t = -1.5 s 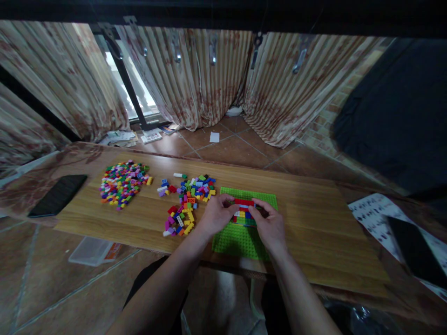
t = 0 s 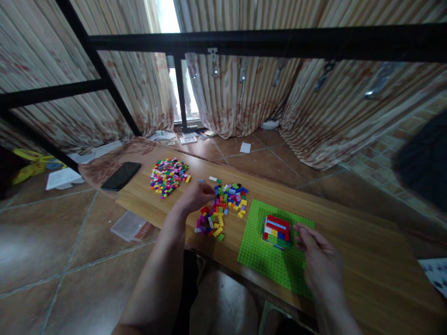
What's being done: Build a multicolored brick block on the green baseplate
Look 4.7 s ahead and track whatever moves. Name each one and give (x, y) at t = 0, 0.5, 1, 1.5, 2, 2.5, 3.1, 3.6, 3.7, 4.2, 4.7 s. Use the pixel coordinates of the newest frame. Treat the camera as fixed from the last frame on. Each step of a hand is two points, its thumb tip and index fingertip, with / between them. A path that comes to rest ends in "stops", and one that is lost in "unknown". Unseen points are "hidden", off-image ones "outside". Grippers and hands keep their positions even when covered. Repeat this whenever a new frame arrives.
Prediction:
small light blue brick: hidden hidden hidden hidden (259, 210) (283, 228) (285, 232) (282, 232) stops
left hand: (213, 197)/(216, 197) (208, 214)/(210, 212) (212, 196)/(214, 198) (229, 192)/(230, 191) (259, 210)/(259, 214) (283, 228)/(282, 230) (282, 225)/(280, 232) (274, 224)/(272, 217) (274, 225)/(273, 214) (278, 227)/(275, 215) (279, 229)/(273, 217)
right hand: (301, 228)/(298, 226) (296, 228)/(294, 226) (297, 227)/(294, 226) (302, 227)/(298, 225) (302, 226)/(297, 224) (303, 227)/(298, 223) (283, 235)/(279, 227) (285, 236)/(280, 227) (287, 236)/(283, 225) (287, 229)/(290, 221) (285, 228)/(287, 220)

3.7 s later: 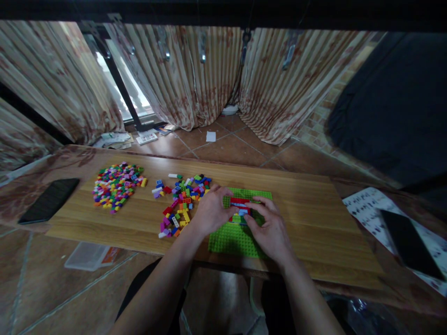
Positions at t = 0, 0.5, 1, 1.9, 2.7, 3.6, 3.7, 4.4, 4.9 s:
white brick: (172, 176) (172, 176) (172, 176) (172, 176) (172, 176) hidden hidden (175, 194) hidden
left hand: (235, 207)/(233, 198) (239, 208)/(236, 198) (241, 210)/(235, 200) (172, 183)/(177, 180) (160, 184)/(163, 176) (178, 188)/(180, 189) (176, 188)/(178, 189) (175, 199)/(182, 196) (187, 205)/(188, 203)
right hand: (247, 214)/(243, 205) (247, 208)/(250, 199) (246, 208)/(248, 199) (255, 204)/(255, 201) (253, 206)/(253, 204) stops

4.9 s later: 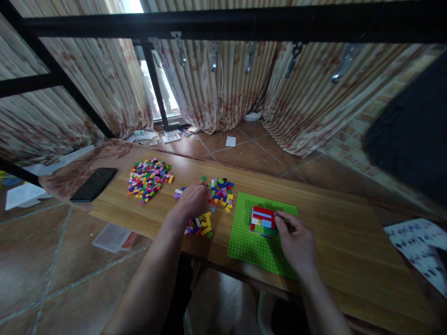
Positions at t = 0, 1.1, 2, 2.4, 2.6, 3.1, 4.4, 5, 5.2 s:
orange brick: hidden (267, 218) (259, 219) stops
left hand: (210, 205)/(211, 204) (270, 220)/(267, 215) (258, 218)/(255, 221) (258, 218)/(255, 220) (259, 218)/(255, 220) (258, 218)/(255, 219) (258, 213)/(255, 211) (266, 220)/(257, 209) (265, 218)/(257, 209)
right hand: (277, 217)/(275, 214) (263, 225)/(265, 213) (261, 222)/(260, 214) (268, 218)/(271, 207) (266, 218)/(271, 206) (263, 216)/(269, 206) (273, 217)/(273, 210) (283, 215)/(279, 211) (281, 216)/(280, 211)

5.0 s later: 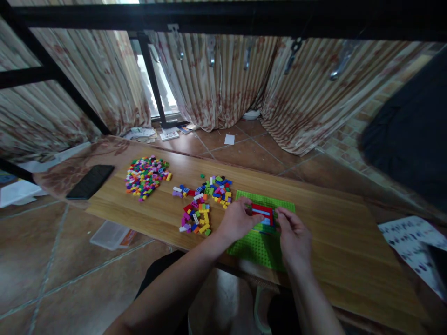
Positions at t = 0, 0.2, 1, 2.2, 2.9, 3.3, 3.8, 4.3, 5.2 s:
yellow brick: hidden hidden (206, 216) hidden (264, 211) (282, 210) (276, 212) stops
left hand: (263, 218)/(254, 207) (263, 216)/(255, 206) (198, 214)/(207, 213) (205, 213)/(210, 210) (266, 219)/(261, 219) (263, 209)/(259, 214) (255, 210)/(255, 212) stops
right hand: (280, 213)/(276, 208) (278, 214)/(277, 209) (278, 215)/(277, 209) (284, 213)/(281, 209) (260, 222)/(264, 204) (278, 217)/(279, 202) (274, 218)/(270, 205) (273, 218)/(269, 205) (278, 211)/(271, 205)

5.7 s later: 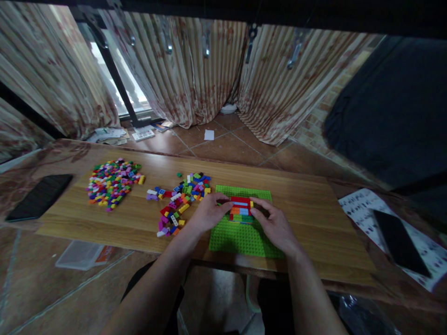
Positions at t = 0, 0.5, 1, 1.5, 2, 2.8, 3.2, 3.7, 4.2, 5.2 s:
yellow brick: (184, 207) (184, 207) (184, 207) (184, 207) (184, 207) (184, 207) (186, 209) (234, 219) (249, 223) (254, 214)
left hand: (233, 204)/(233, 206) (232, 203)/(233, 205) (232, 203)/(233, 204) (231, 201)/(231, 208) (227, 198)/(228, 203) (170, 216)/(174, 218) (179, 215)/(182, 213) (231, 220)/(233, 222) (249, 223)/(249, 211) (235, 198)/(233, 197)
right hand: (252, 209)/(248, 199) (251, 204)/(248, 196) (252, 205)/(247, 198) (256, 203)/(251, 196) (255, 204)/(252, 203) (260, 204)/(256, 204) (258, 203)/(255, 203) (253, 211)/(250, 208) (251, 230)/(246, 214) (250, 220)/(250, 208)

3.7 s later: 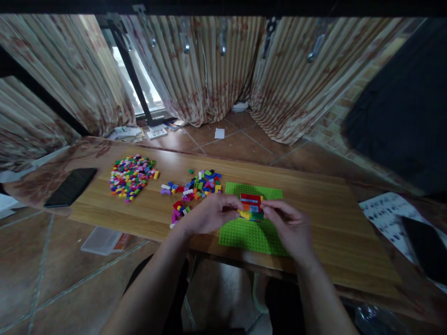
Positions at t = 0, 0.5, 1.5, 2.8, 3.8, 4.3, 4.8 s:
yellow brick: (244, 215) (260, 220) (265, 212) stops
left hand: (242, 216)/(244, 218) (261, 220)/(260, 208) (246, 195)/(244, 194) (263, 205)/(256, 190) (250, 190)/(248, 184) (220, 170)/(220, 171) (180, 161)/(182, 162)
right hand: (264, 209)/(261, 206) (262, 227)/(258, 211) (261, 217)/(260, 206) (267, 213)/(266, 201) (279, 202)/(274, 200) (301, 198)/(294, 196) (234, 229)/(227, 224)

